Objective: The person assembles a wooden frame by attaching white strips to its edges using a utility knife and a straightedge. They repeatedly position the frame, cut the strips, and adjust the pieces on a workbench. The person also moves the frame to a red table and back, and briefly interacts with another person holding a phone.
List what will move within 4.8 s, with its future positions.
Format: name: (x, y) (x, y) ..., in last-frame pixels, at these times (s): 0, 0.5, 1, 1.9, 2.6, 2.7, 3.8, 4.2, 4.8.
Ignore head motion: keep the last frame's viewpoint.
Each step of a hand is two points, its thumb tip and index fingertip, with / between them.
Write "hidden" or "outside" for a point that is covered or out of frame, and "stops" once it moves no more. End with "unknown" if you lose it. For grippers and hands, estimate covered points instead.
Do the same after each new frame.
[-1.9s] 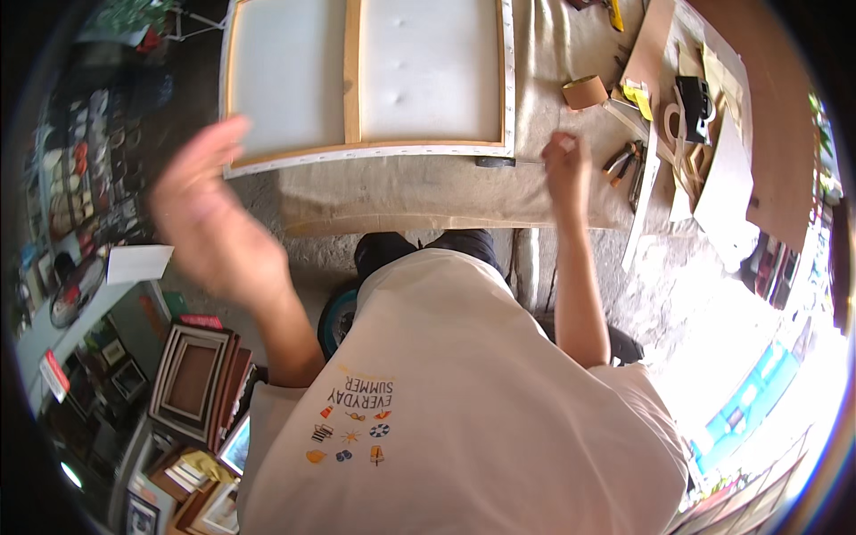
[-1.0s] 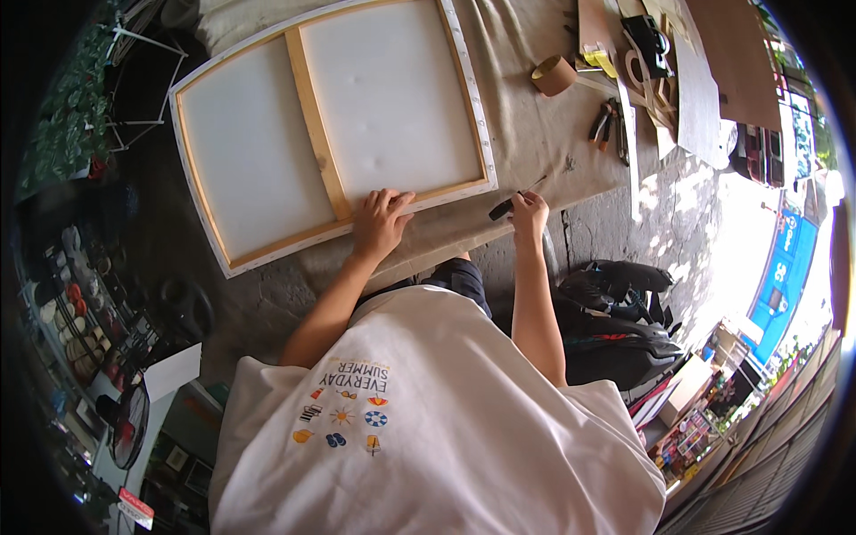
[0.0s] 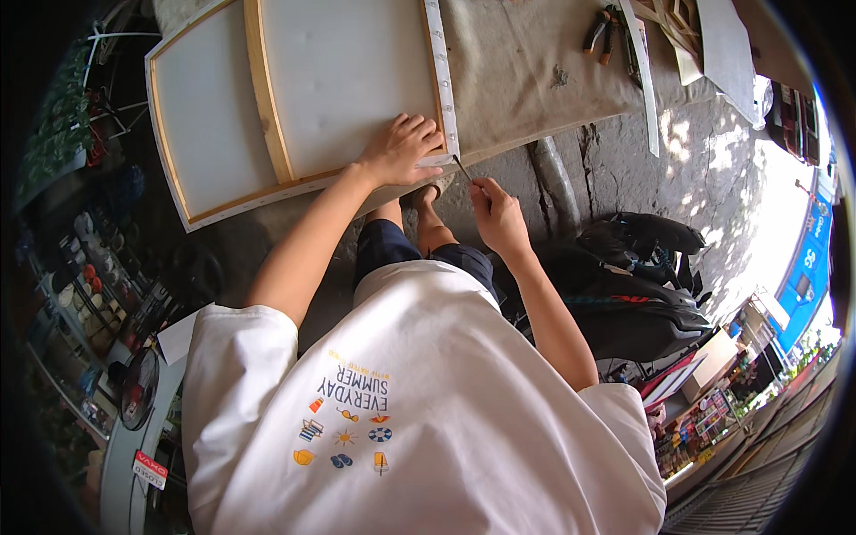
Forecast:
black-handled screwdriver: (476, 187) (473, 183) (480, 175) (495, 173) (486, 161) (484, 160) (476, 178) (482, 175) (466, 188)
left hand: (437, 171)/(436, 142) (440, 170)/(432, 143) (443, 174)/(434, 144) (444, 165)/(434, 135) (270, 232)/(282, 248) (272, 229)/(294, 243) (278, 233)/(285, 232) (279, 233)/(288, 236) (419, 168)/(415, 140)
right hand: (475, 189)/(475, 187) (475, 187)/(476, 189) (479, 177)/(481, 186) (495, 179)/(501, 171) (475, 137)/(474, 142) (473, 134)/(474, 139) (456, 158)/(461, 164) (473, 155)/(478, 161) (470, 190)/(468, 184)

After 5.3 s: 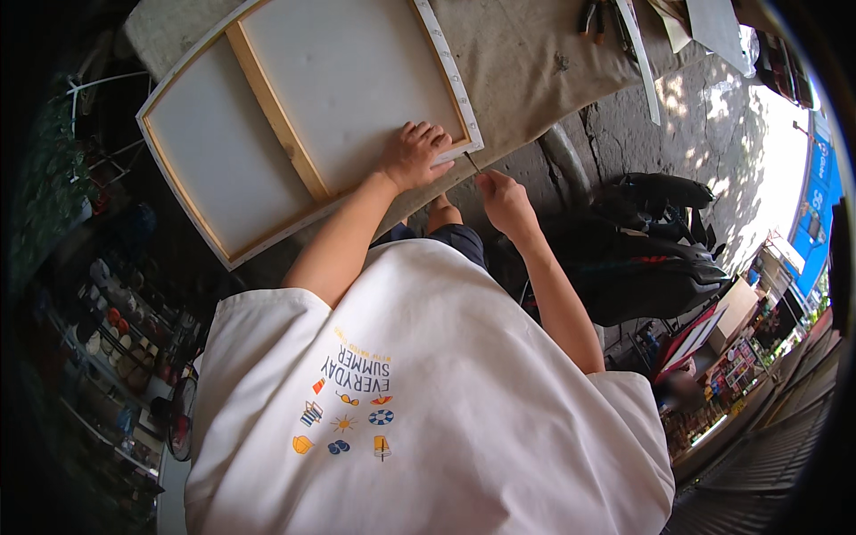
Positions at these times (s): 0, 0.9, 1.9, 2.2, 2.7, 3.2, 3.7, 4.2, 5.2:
black-handled screwdriver: (483, 178) (484, 177) (489, 167) (481, 180) (460, 192) (463, 190) (464, 190) (465, 185) (444, 198)
left hand: (451, 162)/(444, 142) (450, 164)/(440, 145) (444, 164)/(434, 143) (450, 164)/(438, 142) (457, 173)/(427, 150) (458, 176)/(431, 159) (455, 174)/(429, 155) (455, 174)/(427, 151) (436, 184)/(410, 169)
right hand: (485, 177)/(482, 177) (485, 180)/(486, 184) (494, 177)/(491, 162) (486, 197)/(484, 177) (465, 194)/(456, 194) (467, 185)/(452, 197) (466, 194)/(462, 191) (463, 193)/(468, 183) (445, 195)/(435, 212)

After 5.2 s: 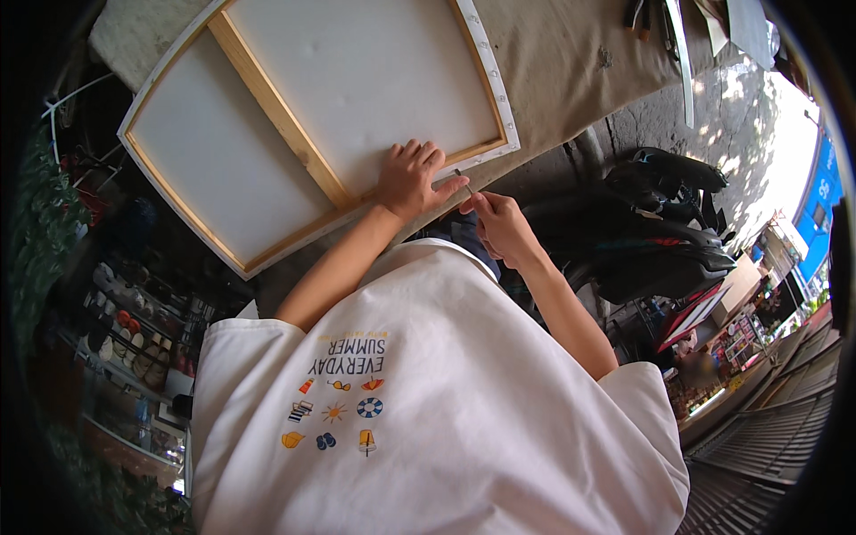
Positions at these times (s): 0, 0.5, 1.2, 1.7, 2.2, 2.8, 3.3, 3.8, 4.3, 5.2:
white canvas on wooden stretcher frame: (280, 114) (286, 131) (282, 137) (276, 126) (278, 134) (279, 147) (271, 133) (267, 117) (282, 122) (303, 165)
black-handled screwdriver: (475, 198) (484, 193) (444, 218) (442, 213) (444, 214) (451, 225) (416, 231) (412, 224) (448, 231) (571, 111)
left hand: (465, 182)/(435, 164) (463, 178)/(432, 158) (439, 191)/(408, 167) (443, 193)/(412, 175) (440, 190)/(407, 170) (435, 196)/(407, 167) (414, 195)/(379, 179) (416, 201)/(383, 187) (392, 180)/(365, 174) (395, 173)/(369, 165)
right hand: (475, 195)/(464, 212) (479, 194)/(482, 180) (445, 209)/(439, 212) (444, 212)/(448, 215) (443, 207)/(441, 212) (446, 216)/(452, 210) (423, 218)/(420, 220) (421, 223)/(421, 231) (412, 215)/(421, 207) (541, 108)/(563, 88)

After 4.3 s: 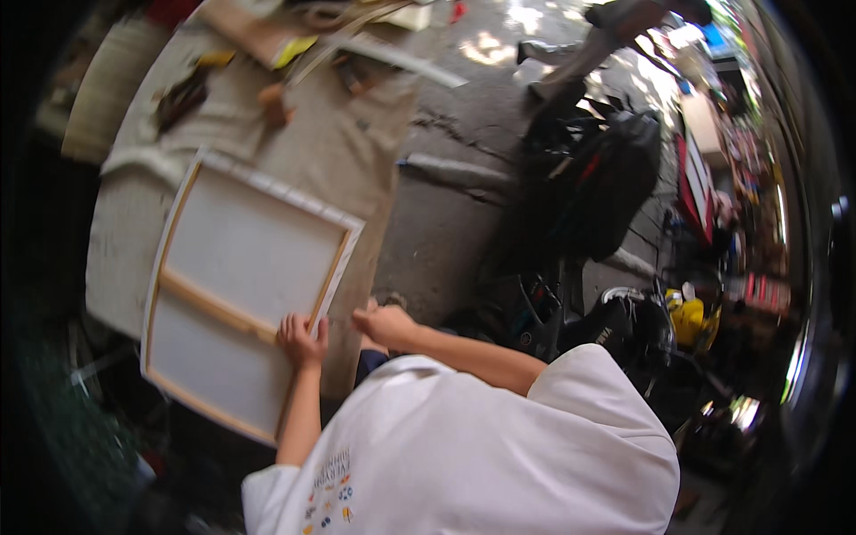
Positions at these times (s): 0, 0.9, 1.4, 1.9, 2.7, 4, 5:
white canvas on wooden stretcher frame: (221, 309) (248, 329) (248, 329) (248, 329) (248, 329) (248, 329) hidden
black-handled screwdriver: (369, 314) (361, 176) (320, 172) (320, 172) hidden hidden hidden
left hand: (325, 315)/(308, 324) (326, 310)/(309, 318) (313, 300)/(296, 308) (334, 290)/(317, 288) (467, 402)/(459, 390) (598, 341)/(589, 340) (625, 239)/(620, 244)
right hand: (356, 329)/(361, 319) (364, 193)/(362, 168) (426, 355)/(426, 350) (406, 450)/(404, 450) (455, 491)/(445, 491) (644, 368)/(640, 370) (732, 248)/(722, 246)

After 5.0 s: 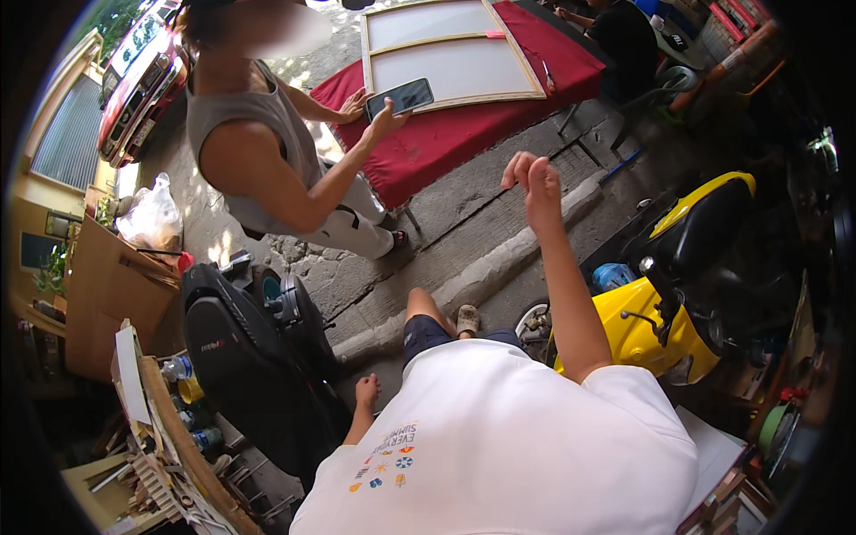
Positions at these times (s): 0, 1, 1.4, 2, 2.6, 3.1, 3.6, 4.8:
left hand: (376, 370)/(379, 378) (397, 243)/(396, 254) (454, 243)/(455, 252) (471, 243)/(474, 250) (457, 259)/(462, 269) (473, 243)/(477, 251) (507, 231)/(512, 239) (492, 242)/(500, 252)
right hand: (547, 168)/(525, 190) (478, 10)/(488, 35) (468, 42)/(478, 52) (443, 46)/(451, 54) (482, 56)/(489, 63) (454, 34)/(457, 33) (445, 55)/(447, 48) (452, 57)/(454, 47)

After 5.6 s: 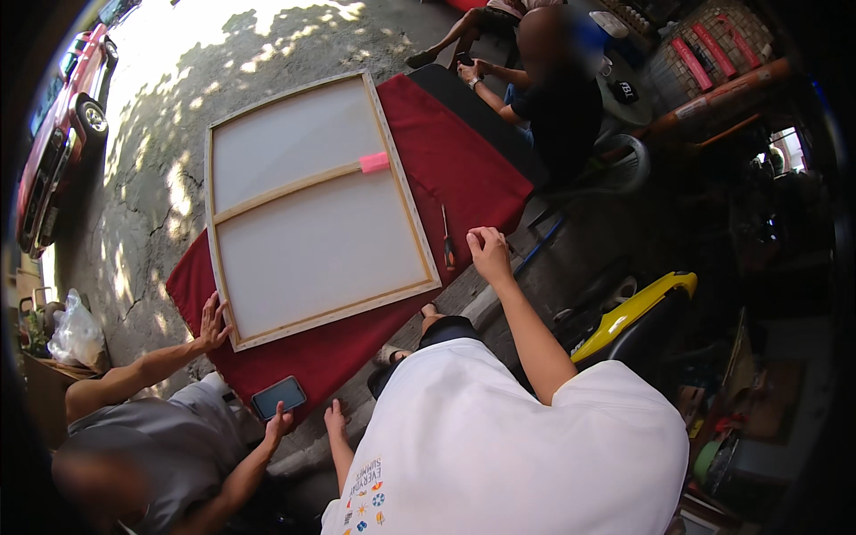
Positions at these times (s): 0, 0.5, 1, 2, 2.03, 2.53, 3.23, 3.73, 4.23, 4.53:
left hand: (330, 396)/(339, 400) (331, 528)/(305, 487) outside/(357, 512) (364, 522)/(333, 478) (366, 520)/(336, 478) (370, 506)/(355, 479) outside outside (416, 419)/(399, 423) (428, 358)/(425, 364)
right hand: (469, 236)/(473, 232) (448, 163)/(449, 157) (455, 192)/(455, 171) stops

